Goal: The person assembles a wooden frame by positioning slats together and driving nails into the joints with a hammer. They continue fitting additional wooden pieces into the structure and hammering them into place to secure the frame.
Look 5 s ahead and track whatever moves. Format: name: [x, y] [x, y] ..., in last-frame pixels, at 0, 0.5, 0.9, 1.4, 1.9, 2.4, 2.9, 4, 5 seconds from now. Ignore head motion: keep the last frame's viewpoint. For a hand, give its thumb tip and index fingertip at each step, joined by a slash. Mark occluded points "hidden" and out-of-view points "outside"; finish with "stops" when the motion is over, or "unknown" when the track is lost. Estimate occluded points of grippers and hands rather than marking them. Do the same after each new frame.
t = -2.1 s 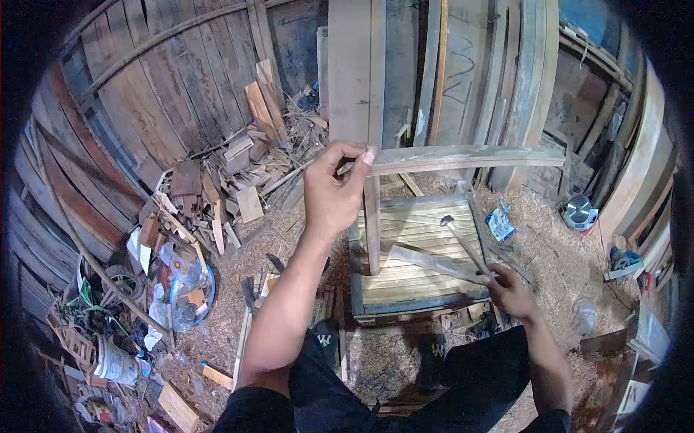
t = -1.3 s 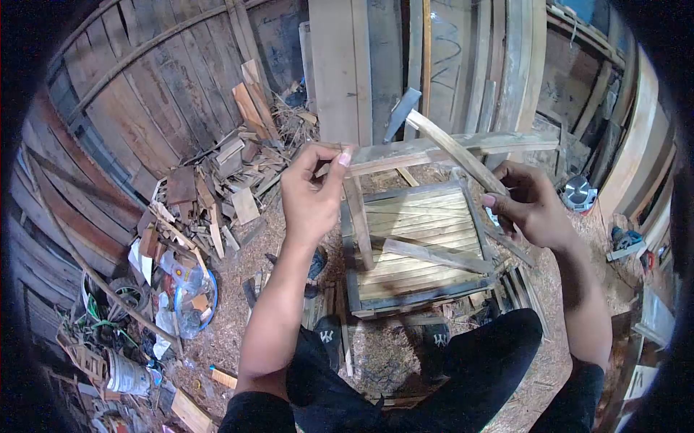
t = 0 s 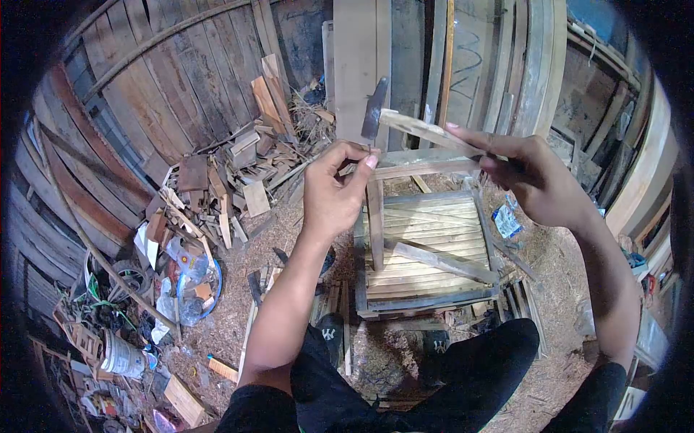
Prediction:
wooden-handled hammer: [426, 131] [419, 104] [419, 133] [415, 107] [417, 142] [426, 126] [423, 132] [423, 123] [418, 117]
L-shaped wooden slat frame: [419, 162] [418, 162] [418, 163] [417, 164] [417, 161] [417, 161] [412, 160] [406, 159] [401, 160]
left hand: [372, 160]/[370, 163] [373, 158]/[369, 163] [374, 157]/[370, 162] [374, 159]/[369, 163] [378, 167]/[372, 159] [381, 173]/[370, 151] [369, 173]/[362, 154] [359, 148]/[368, 153] [356, 152]/[361, 153]
right hand: [493, 166]/[454, 130] [494, 153]/[457, 111] [494, 156]/[448, 128] [500, 154]/[454, 110] [487, 174]/[445, 138] [492, 160]/[454, 124] [463, 164]/[462, 147] [458, 164]/[465, 147] [454, 152]/[455, 137]

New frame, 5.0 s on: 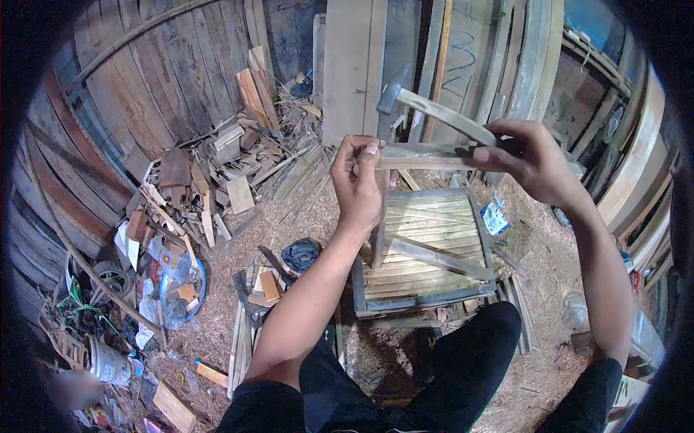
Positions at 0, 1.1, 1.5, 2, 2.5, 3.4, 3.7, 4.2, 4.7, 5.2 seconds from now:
wooden-handled hammer: [442, 114] [434, 94] [433, 97] [433, 88] [437, 77] [438, 140] [444, 145] [450, 131] [430, 120] [430, 122]
left hand: [373, 146]/[377, 147] [376, 146]/[379, 150] [374, 143]/[377, 148] [372, 142]/[377, 148] [372, 144]/[377, 149] [360, 149]/[373, 148] [359, 150]/[371, 148] [364, 148]/[375, 147] [369, 148]/[379, 148] [371, 149]/[379, 146]
right hand: [479, 152]/[477, 136] [501, 133]/[469, 101] [508, 139]/[471, 103] [508, 132]/[471, 95] [504, 134]/[475, 97] [484, 167]/[461, 150] [486, 165]/[463, 147] [490, 158]/[468, 140] [494, 153]/[470, 123] [508, 150]/[470, 122]

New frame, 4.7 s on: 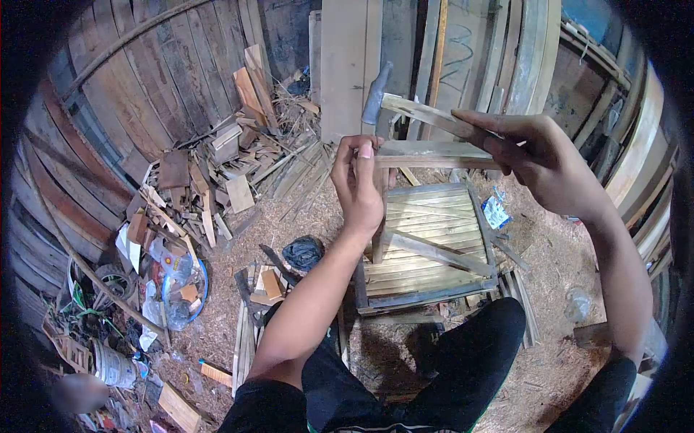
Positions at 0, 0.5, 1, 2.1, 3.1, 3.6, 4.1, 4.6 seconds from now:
wooden-handled hammer: [427, 116] [427, 118] [430, 116] [427, 101] [430, 125] [425, 148] [449, 123] [445, 125]
right hand: [493, 149]/[468, 118] [507, 145]/[468, 117] [527, 143]/[472, 99] [512, 137]/[471, 102] [495, 142]/[472, 98] [493, 153]/[463, 117] [485, 147]/[463, 129] [493, 143]/[470, 126]

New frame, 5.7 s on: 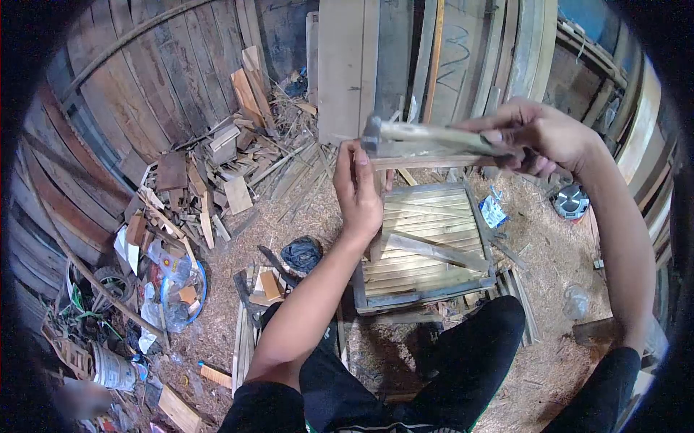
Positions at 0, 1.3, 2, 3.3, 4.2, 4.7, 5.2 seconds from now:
wooden-handled hammer: [436, 135] [432, 120] [427, 124] [444, 56] [427, 124] [435, 87] [450, 40]
left hand: [359, 149]/[374, 145] [386, 157]/[377, 144] [389, 158]/[378, 149] stops
right hand: [487, 140]/[456, 131] [502, 145]/[472, 113] [503, 146]/[462, 112] [501, 115]/[475, 72] [495, 147]/[465, 115] [498, 130]/[469, 100] [494, 125]/[465, 93]

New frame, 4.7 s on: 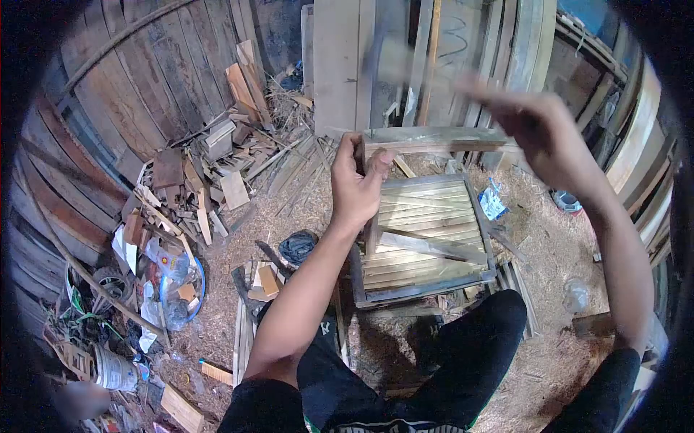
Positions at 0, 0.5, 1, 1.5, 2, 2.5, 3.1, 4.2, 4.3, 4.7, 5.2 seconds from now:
wooden-handled hammer: [434, 76] [449, 27] [445, 25] [450, 33] [449, 37] [445, 32] [438, 113] [425, 126] [420, 126] [416, 118] [423, 116]
left hand: [391, 149]/[374, 143] [392, 150]/[376, 143] [393, 152]/[375, 144] [391, 152]/[374, 143] [391, 151]/[375, 144] [385, 151]/[370, 143] [383, 157]/[366, 147] [380, 156]/[367, 146] [382, 157]/[366, 146] [378, 153]/[367, 142] [367, 144]/[375, 141]
right hand: [500, 121]/[469, 89] [496, 115]/[466, 82] [498, 88]/[477, 63] [503, 104]/[486, 75] [505, 107]/[480, 65] [503, 102]/[478, 59] [483, 145]/[468, 126] [473, 127]/[454, 104] [469, 149]/[455, 127] [450, 160]/[453, 146] [444, 162]/[442, 140]

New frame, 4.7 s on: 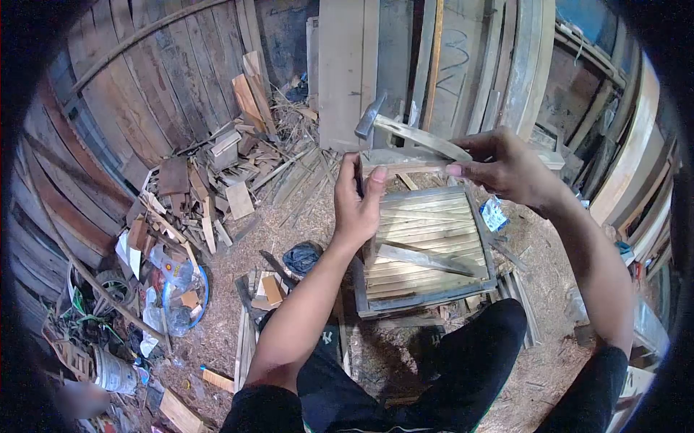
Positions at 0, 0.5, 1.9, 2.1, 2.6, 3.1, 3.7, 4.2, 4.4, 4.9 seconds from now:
wooden-handled hammer: [418, 136] [424, 135] [456, 213] [450, 220] [448, 218] [443, 241] [443, 241] [443, 241] [443, 241] hidden
L-shaped wooden slat frame: [407, 161] [405, 155] [404, 197] [399, 206] [395, 209] [380, 238] [377, 242] [386, 250] [393, 251] [424, 231]
left hand: [382, 168]/[372, 157] [372, 159]/[380, 156] [378, 196]/[380, 202] [374, 209]/[381, 217] [372, 213]/[366, 219] [374, 212]/[368, 216] [363, 216]/[360, 220] [356, 236]/[355, 231] [360, 236]/[359, 231] [390, 233]/[391, 207]
right hand: [449, 174]/[453, 161] [445, 176]/[443, 155] [451, 223]/[452, 222] [446, 230]/[447, 228] [445, 232]/[444, 220] [387, 264]/[394, 251] [392, 273]/[393, 262] [418, 268]/[416, 254] [428, 267]/[424, 255] [450, 257]/[452, 235]

